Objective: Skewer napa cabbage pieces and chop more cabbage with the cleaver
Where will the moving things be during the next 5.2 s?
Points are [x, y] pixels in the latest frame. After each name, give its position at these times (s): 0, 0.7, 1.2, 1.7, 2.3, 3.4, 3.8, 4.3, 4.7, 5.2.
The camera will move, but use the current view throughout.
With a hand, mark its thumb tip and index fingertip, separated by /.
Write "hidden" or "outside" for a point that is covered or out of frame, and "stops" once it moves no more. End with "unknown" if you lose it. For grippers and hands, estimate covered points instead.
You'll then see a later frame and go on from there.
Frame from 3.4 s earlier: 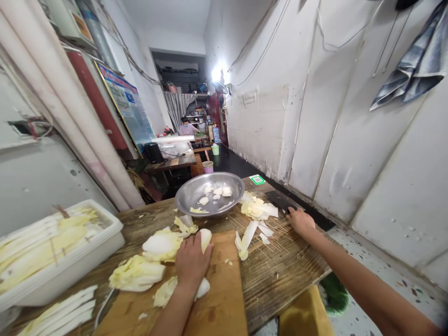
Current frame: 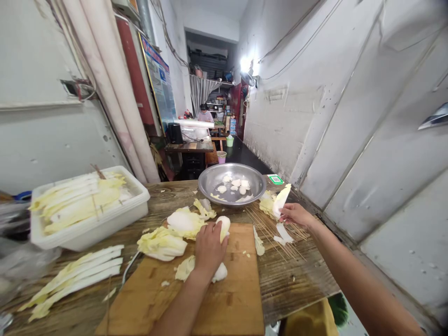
black cleaver: [296, 206] [296, 206] [296, 206] [296, 206] [296, 206] [305, 193] [256, 234] [246, 253] [246, 250] [245, 248]
napa cabbage heart: [222, 228] [231, 231] [240, 215] [236, 220] [249, 215] stops
loose pale cabbage leaf: [281, 201] [282, 210] stops
small inner cabbage leaf: hidden [230, 250] [230, 250] [231, 246] [239, 248] [234, 253] [234, 256] [231, 259] stops
left hand: [225, 234]/[223, 222] [230, 229]/[223, 216] [225, 226]/[221, 218] [227, 237]/[225, 241] [230, 250]/[234, 241] [227, 271]/[234, 260] stops
right hand: [275, 210]/[275, 211] [246, 232]/[245, 217] [237, 223]/[235, 220] [238, 225]/[240, 215] [255, 219]/[258, 210] [316, 223]/[319, 216] [285, 255]/[287, 259] [277, 268]/[280, 277] [276, 264]/[280, 272] [274, 259]/[277, 266]

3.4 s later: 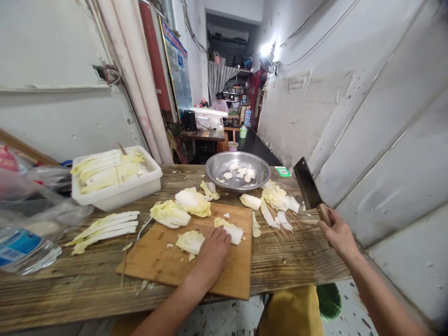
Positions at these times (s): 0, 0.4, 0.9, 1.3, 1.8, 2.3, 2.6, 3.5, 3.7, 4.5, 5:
black cleaver: [309, 186] [252, 216] [240, 232] [242, 230] [241, 228] [234, 229] [250, 218] [270, 231] [255, 240] [223, 252] [237, 236]
small inner cabbage leaf: [230, 230] [228, 231] [225, 233] [225, 233] [225, 233] [224, 234] [217, 231] stops
white-stemmed cabbage leaf: [193, 243] [193, 243] [193, 243] [193, 243] [193, 243] [193, 243] [202, 245] [207, 252] [204, 250] [201, 255] [203, 254]
left hand: [222, 245]/[230, 237] [222, 246]/[229, 238] [222, 246]/[229, 237] [222, 246]/[229, 237] [222, 246]/[230, 236] [223, 246]/[231, 238] [195, 248]/[200, 236] [203, 231]/[209, 225] [206, 267]/[213, 259] [213, 276]/[220, 266] [216, 277]/[222, 268]
right hand: [315, 215]/[320, 210] [275, 236]/[278, 241] [267, 247]/[269, 256] [267, 244]/[270, 251] [265, 240]/[268, 246] [259, 238]/[260, 243] [270, 239]/[272, 244] [284, 264]/[288, 270] [276, 269]/[279, 276] [248, 266]/[247, 275] [257, 246]/[257, 252]

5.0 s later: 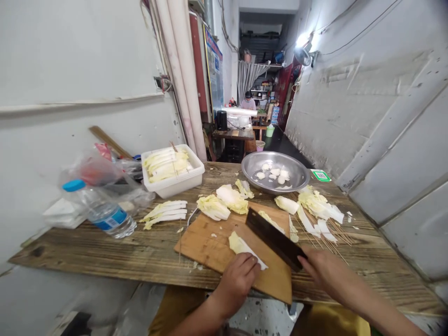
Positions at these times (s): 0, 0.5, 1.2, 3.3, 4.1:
black cleaver: [275, 239] [319, 225] [323, 242] [347, 250] [358, 259]
white-stemmed cabbage leaf: [246, 250] [268, 227] hidden hidden hidden
broad yellow cabbage leaf: [232, 199] [231, 195] [236, 213] [238, 237] [238, 237]
left hand: [260, 275]/[264, 268] [251, 219]/[256, 212] [242, 230]/[243, 234] [237, 217]/[240, 213] [273, 211]/[277, 211]
right hand: [301, 254]/[300, 259] [337, 266]/[336, 263] [341, 285]/[339, 292] [352, 290]/[351, 305] [363, 297]/[361, 315]

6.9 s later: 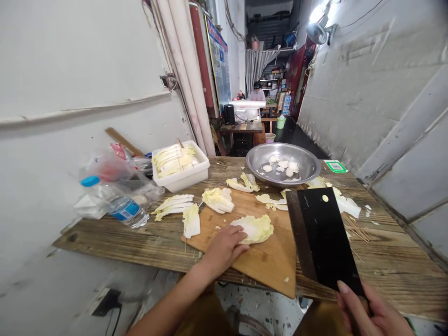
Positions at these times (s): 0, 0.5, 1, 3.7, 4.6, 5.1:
black cleaver: hidden hidden [334, 249] [278, 268] [253, 258] [242, 253]
broad yellow cabbage leaf: [252, 229] [257, 217] [257, 216] [235, 250] [229, 246] [234, 250]
left hand: [244, 246]/[247, 236] [261, 243]/[262, 233] [271, 228]/[271, 229] [235, 270]/[241, 264] [228, 271]/[237, 262] [193, 254]/[203, 241]

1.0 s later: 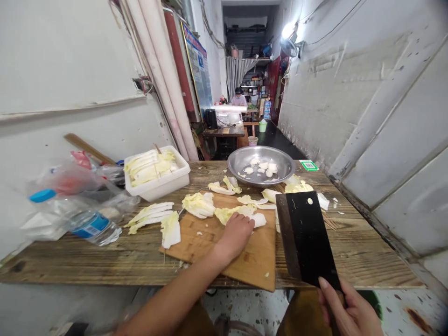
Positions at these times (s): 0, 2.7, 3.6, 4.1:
black cleaver: [306, 239] [257, 263] [234, 257] [224, 255]
broad yellow cabbage leaf: [238, 217] [215, 251] [209, 249] [213, 251]
left hand: [252, 226]/[253, 227] [216, 272]/[223, 265] [210, 274]/[219, 264] [172, 263]/[183, 248]
right hand: [318, 284]/[318, 296] [295, 309]/[299, 320] unknown

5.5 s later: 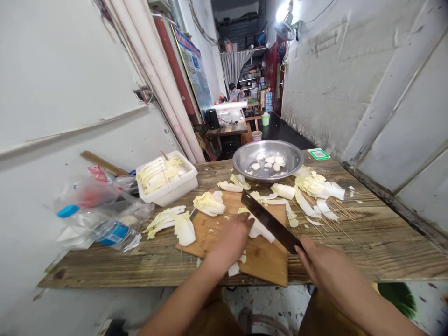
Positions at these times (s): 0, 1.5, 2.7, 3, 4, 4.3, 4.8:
black cleaver: [270, 222] [255, 222] [292, 235] [286, 229] [430, 240] [409, 233] [375, 217]
broad yellow cabbage leaf: [258, 227] [253, 222] [258, 223] [260, 224] [231, 214] [235, 214] [235, 214]
left hand: [249, 227]/[254, 228] [254, 238]/[253, 244] [266, 226]/[260, 225] [266, 226]/[260, 225] [257, 230]/[260, 226] [222, 230]/[225, 225] [221, 257]/[229, 249]
right hand: [300, 249]/[304, 257] [292, 250]/[287, 248] [324, 266]/[322, 274] [325, 263]/[317, 263] [446, 293]/[441, 271] [420, 266]/[417, 254] [365, 234]/[369, 240]

